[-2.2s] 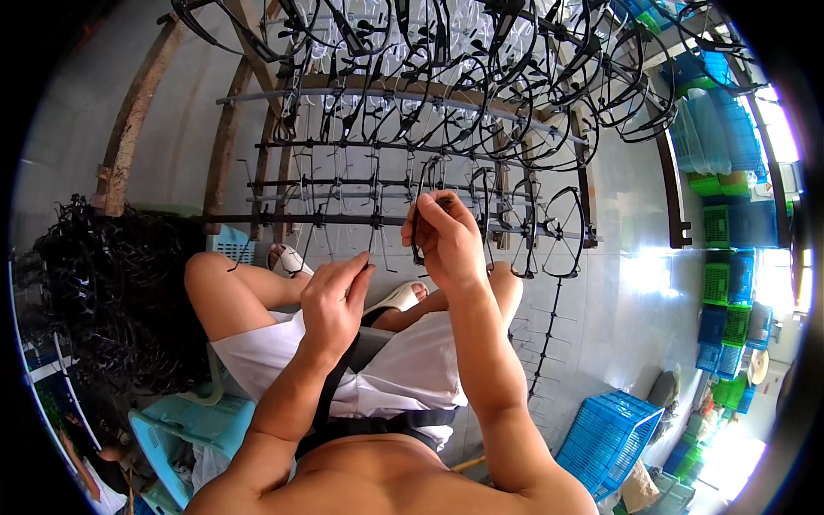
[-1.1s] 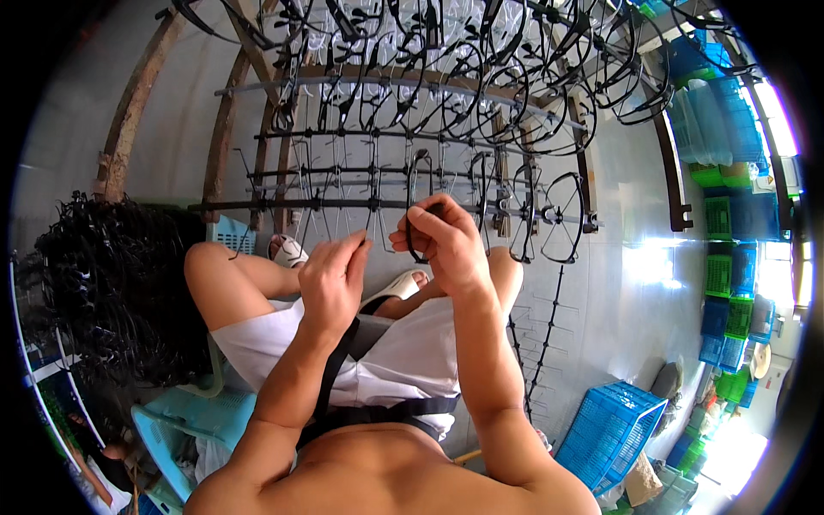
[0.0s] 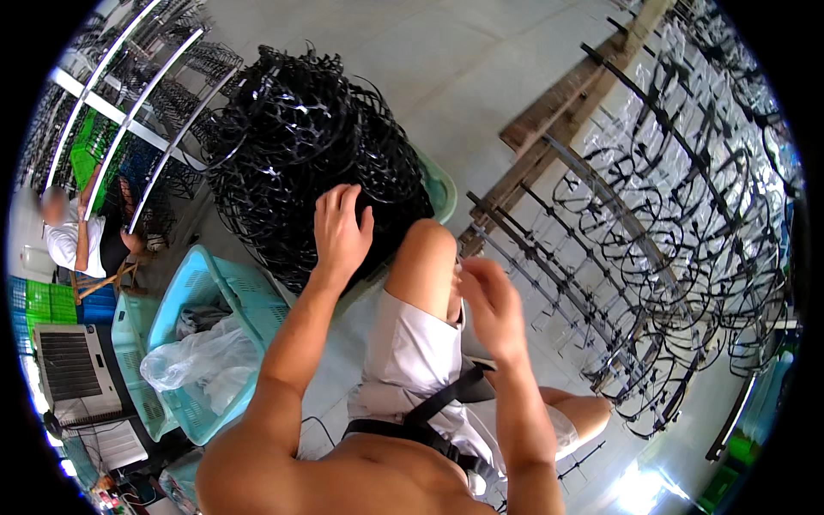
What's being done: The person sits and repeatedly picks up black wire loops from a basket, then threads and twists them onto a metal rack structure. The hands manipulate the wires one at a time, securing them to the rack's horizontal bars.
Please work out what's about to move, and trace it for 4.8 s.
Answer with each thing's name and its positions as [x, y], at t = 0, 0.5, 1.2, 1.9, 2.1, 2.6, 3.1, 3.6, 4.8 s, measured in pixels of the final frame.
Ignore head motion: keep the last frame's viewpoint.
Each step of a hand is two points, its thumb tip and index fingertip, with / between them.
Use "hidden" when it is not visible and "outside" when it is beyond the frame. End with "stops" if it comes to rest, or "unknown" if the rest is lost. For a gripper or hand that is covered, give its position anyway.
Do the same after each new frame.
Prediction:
bunch of black glasses frames: hidden [399, 184] [394, 184] [421, 248] [444, 281] [381, 262] [389, 271] [454, 306] [454, 316]
black glasses frame: hidden hidden hidden hidden hidden hidden hidden [526, 374] [615, 373]
left hand: [369, 211]/[361, 185] [394, 199]/[396, 160] [400, 186]/[390, 159] [399, 224]/[396, 218] [379, 192]/[377, 182] [383, 317]/[385, 249] [356, 274]/[393, 241] [424, 353]/[464, 268] [515, 319]/[509, 275]
right hand: [466, 278]/[465, 265] [433, 157]/[424, 164] [420, 163]/[412, 169] [447, 235]/[450, 228] [485, 274]/[476, 265] [418, 286]/[401, 270] [399, 331]/[423, 283] [556, 366]/[544, 367] [630, 390]/[623, 369]

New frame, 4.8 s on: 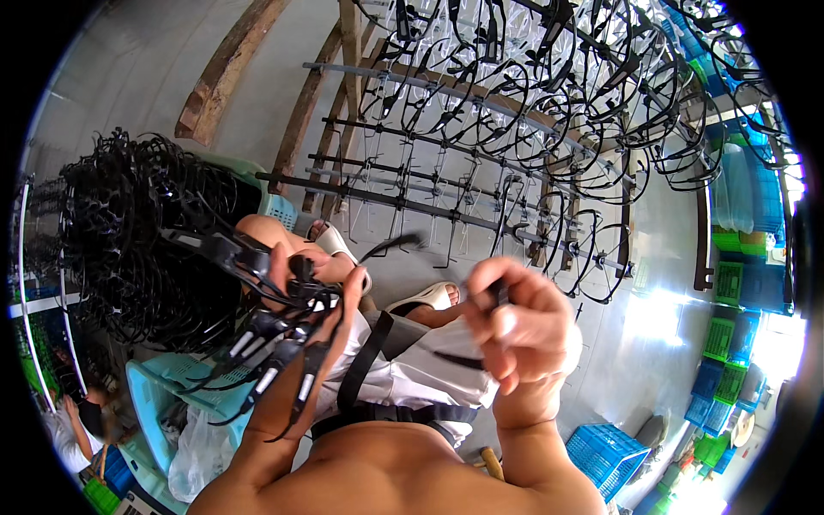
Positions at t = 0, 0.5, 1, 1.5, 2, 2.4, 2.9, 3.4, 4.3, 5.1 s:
bunch of black glasses frames: [277, 315] [307, 284] [306, 272] [303, 275] [298, 256] [299, 262] [299, 265] [285, 269] [278, 267] [268, 249]
black glasses frame: [470, 296] [429, 203] [447, 203] [448, 203] [448, 215] [451, 212] stops
black glasses frame: hidden hidden hidden hidden hidden hidden hidden [318, 284] [378, 190] [386, 199]
left hand: [349, 277]/[293, 247] [369, 268]/[346, 238] [374, 265]/[361, 258] [377, 264]/[360, 254] [377, 246]/[345, 225] [376, 250]/[341, 226] [380, 257]/[356, 235] [342, 288]/[334, 251] [329, 258]/[314, 238] [320, 241]/[315, 224]
right hand: [500, 311]/[480, 284] [447, 187]/[444, 185] [454, 191]/[452, 189] [453, 195]/[454, 194] [447, 215]/[448, 218] [450, 211]/[451, 213] [448, 217]/[469, 192] [359, 290]/[359, 271] [380, 173]/[375, 173] [376, 208]/[376, 206]

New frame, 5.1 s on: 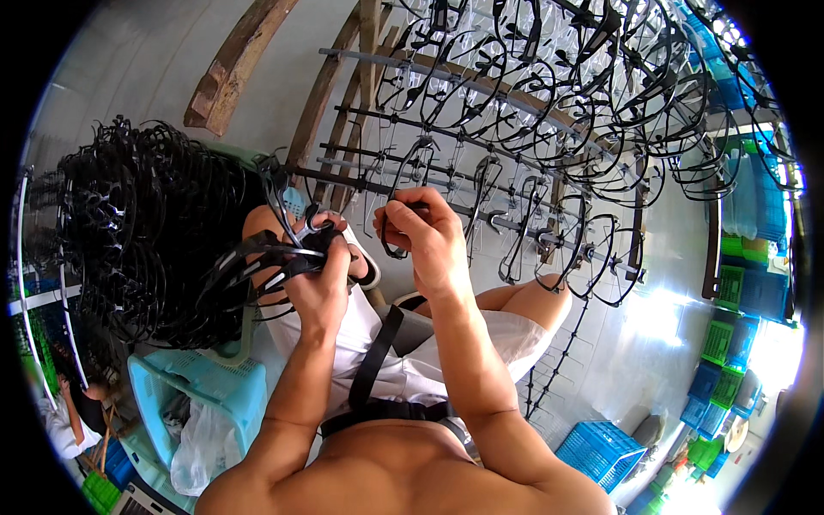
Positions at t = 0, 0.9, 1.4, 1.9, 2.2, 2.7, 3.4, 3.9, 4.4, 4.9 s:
bunch of black glasses frames: [281, 247] [281, 248] [270, 249] [252, 295] [227, 331] [210, 326] [263, 252] [261, 260] [259, 252] [259, 248]
black glasses frame: hidden hidden hidden [280, 303] [288, 232] [330, 172] [341, 177] [337, 181] stops
left hand: [336, 238]/[331, 220] [340, 244]/[326, 223] [331, 260]/[317, 227] [245, 329]/[263, 266] [234, 371]/[216, 321] [269, 348]/[214, 271] [329, 245]/[316, 228] [333, 239]/[316, 217] stops
right hand: [395, 205]/[394, 202] [406, 187]/[402, 185] [399, 217]/[449, 172] [287, 280]/[285, 272] [309, 228]/[303, 235] [352, 144]/[345, 152] [345, 167]/[349, 172] [342, 180]/[345, 180] [337, 179]/[342, 183] [347, 173]/[344, 178]

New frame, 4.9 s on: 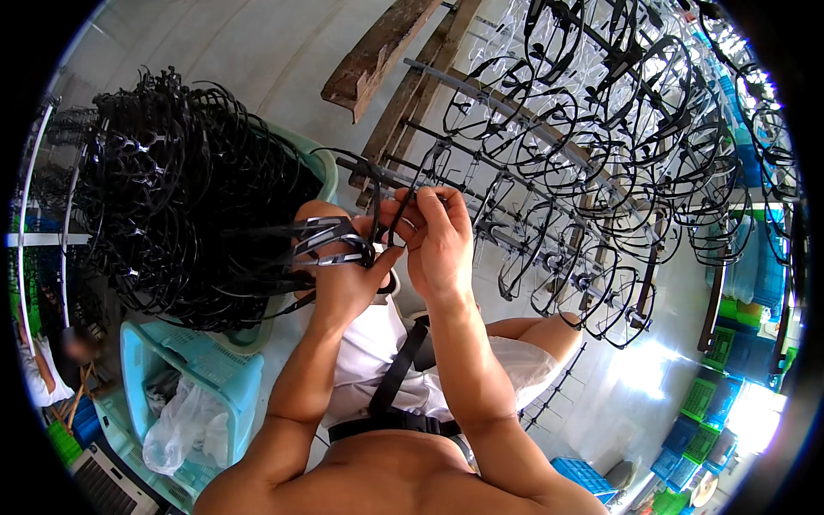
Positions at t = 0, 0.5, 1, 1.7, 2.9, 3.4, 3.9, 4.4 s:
bunch of black glasses frames: [315, 242] [312, 234] [300, 227] [387, 355] [483, 377] [588, 413] [561, 322] [564, 320]
black glasses frame: hidden hidden hidden [418, 377] [593, 383] [628, 317] [633, 302] [635, 306]
left hand: [397, 247]/[385, 228] [397, 247]/[384, 225] [375, 246]/[366, 220] [401, 373]/[413, 344] [468, 419]/[491, 386] [581, 446]/[605, 444] [582, 325]/[589, 323] [587, 323]/[593, 321]
right hand: [430, 189]/[424, 193] [426, 182]/[421, 186] [420, 172]/[414, 180] [406, 405]/[425, 361] [618, 382]/[610, 389] [648, 319]/[642, 313] [647, 305]/[638, 303] [647, 319]/[641, 312]

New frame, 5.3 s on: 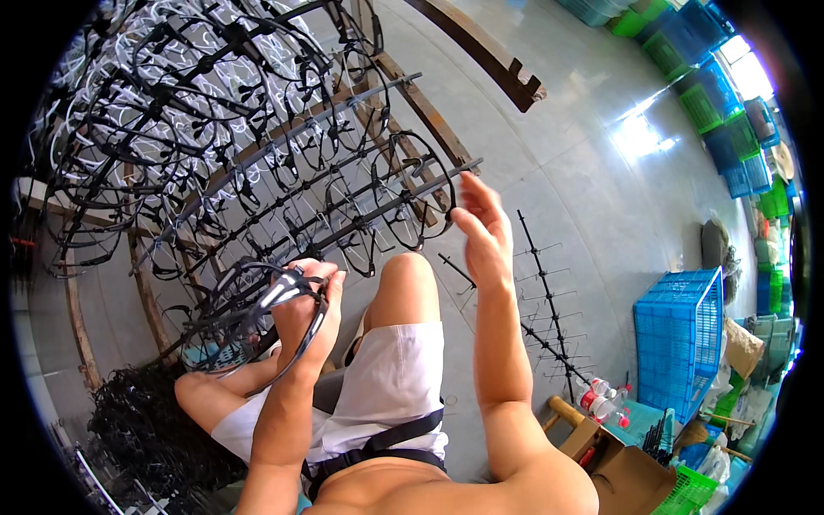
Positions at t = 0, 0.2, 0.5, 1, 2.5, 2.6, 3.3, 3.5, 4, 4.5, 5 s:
bunch of black glasses frames: [268, 306] [241, 334] [249, 349] [247, 362] [281, 285] [281, 285] [283, 273] [280, 270] [255, 350] [272, 381] [210, 373]
black glasses frame: hidden hidden [286, 342] [282, 327] [359, 206] stops
black glasses frame: hidden hidden hidden hidden hidden hidden hidden hidden hidden [312, 406] [364, 342]
left hand: [338, 276]/[331, 268] [307, 317]/[294, 264] [278, 353]/[296, 293] [337, 385]/[325, 378] [346, 287]/[341, 280] [346, 287]/[341, 280] [342, 269]/[333, 269] [339, 272]/[330, 272] [253, 359]/[279, 307] [287, 412]/[314, 365] [264, 390]/[270, 368]
right hand: [457, 213]/[465, 178] [368, 304]/[363, 267] [319, 349]/[311, 331] [359, 333]/[351, 359] [380, 185]/[371, 190] [379, 185]/[370, 190] [390, 242]/[395, 211] [397, 248]/[403, 210] [302, 365]/[309, 301] [340, 355]/[335, 334] [411, 302]/[384, 301]

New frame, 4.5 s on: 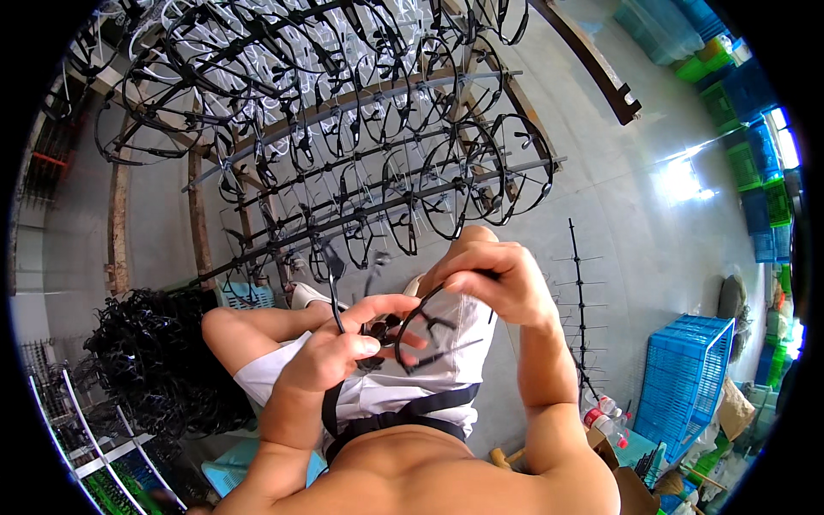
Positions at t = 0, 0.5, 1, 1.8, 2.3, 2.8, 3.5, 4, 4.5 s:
bunch of black glasses frames: [360, 309] [296, 286] [294, 303] [302, 256] [306, 257] [298, 253] [308, 245] [296, 309] [294, 333]
black glasses frame: [440, 322] [509, 267] [444, 162] [426, 179] [426, 180] [429, 179] [431, 186] [416, 191] [416, 191]
black glasses frame: hidden hidden hidden hidden hidden hidden hidden [344, 314] [344, 292]
left hand: [373, 343]/[409, 300] [356, 315]/[371, 291] [380, 275]/[378, 247] [381, 250]/[379, 241] [384, 256]/[383, 249] [379, 250]/[378, 241] [382, 253]/[381, 243] [300, 310]/[346, 263] [359, 358]/[353, 331]
right hand: [445, 290]/[441, 271] [526, 249]/[495, 248] [470, 157]/[447, 148] [455, 176]/[437, 166] [450, 177]/[434, 167] [457, 191]/[439, 175] [441, 231]/[454, 191] [362, 344]/[370, 288] [366, 337]/[372, 310]

